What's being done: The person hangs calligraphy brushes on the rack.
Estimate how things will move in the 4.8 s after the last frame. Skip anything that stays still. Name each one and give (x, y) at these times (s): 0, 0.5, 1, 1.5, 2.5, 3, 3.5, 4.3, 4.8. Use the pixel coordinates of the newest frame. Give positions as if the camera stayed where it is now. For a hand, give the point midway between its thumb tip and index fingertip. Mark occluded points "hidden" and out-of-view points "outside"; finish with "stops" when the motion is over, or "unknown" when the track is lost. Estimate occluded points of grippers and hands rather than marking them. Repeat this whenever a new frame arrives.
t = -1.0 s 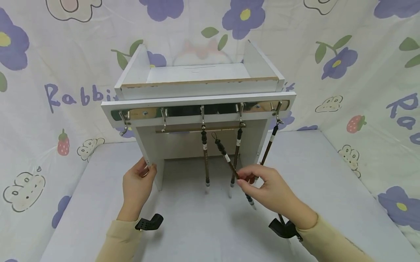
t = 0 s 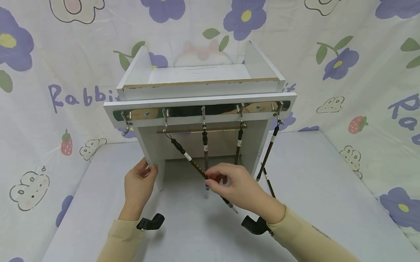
brown calligraphy brush: (200, 170) (196, 168) (194, 168) (195, 168) (186, 173) (178, 170) (177, 170) (173, 163) (173, 163)
right hand: (209, 176) (206, 173) (205, 173) (205, 173) (195, 177) (185, 173) (185, 172) (190, 175) (223, 181)

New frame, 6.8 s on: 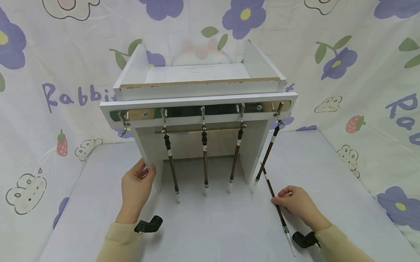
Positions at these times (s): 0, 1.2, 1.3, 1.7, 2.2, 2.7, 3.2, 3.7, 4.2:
brown calligraphy brush: (277, 206) (282, 201) (283, 196) (288, 186) (294, 177) (295, 172) (285, 170) (240, 173) (177, 181)
right hand: (273, 193) (276, 189) (277, 187) (282, 178) (286, 172) (285, 169) (275, 171) (240, 173) (200, 178)

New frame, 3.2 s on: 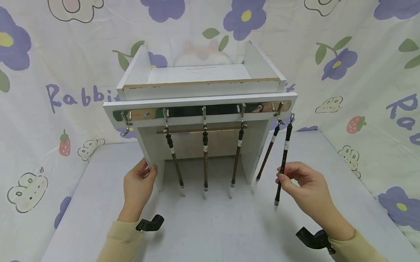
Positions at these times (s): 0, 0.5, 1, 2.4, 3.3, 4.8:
brown calligraphy brush: (283, 167) (237, 164) (190, 173) (164, 168) stops
right hand: (276, 171) (240, 173) (201, 178) (175, 172) stops

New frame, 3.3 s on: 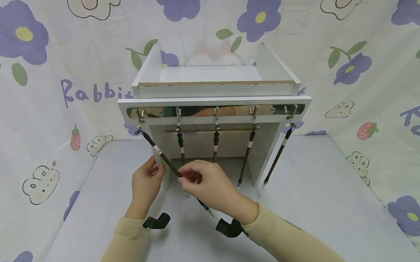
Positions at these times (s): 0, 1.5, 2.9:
brown calligraphy brush: (173, 167) (172, 166) (155, 167)

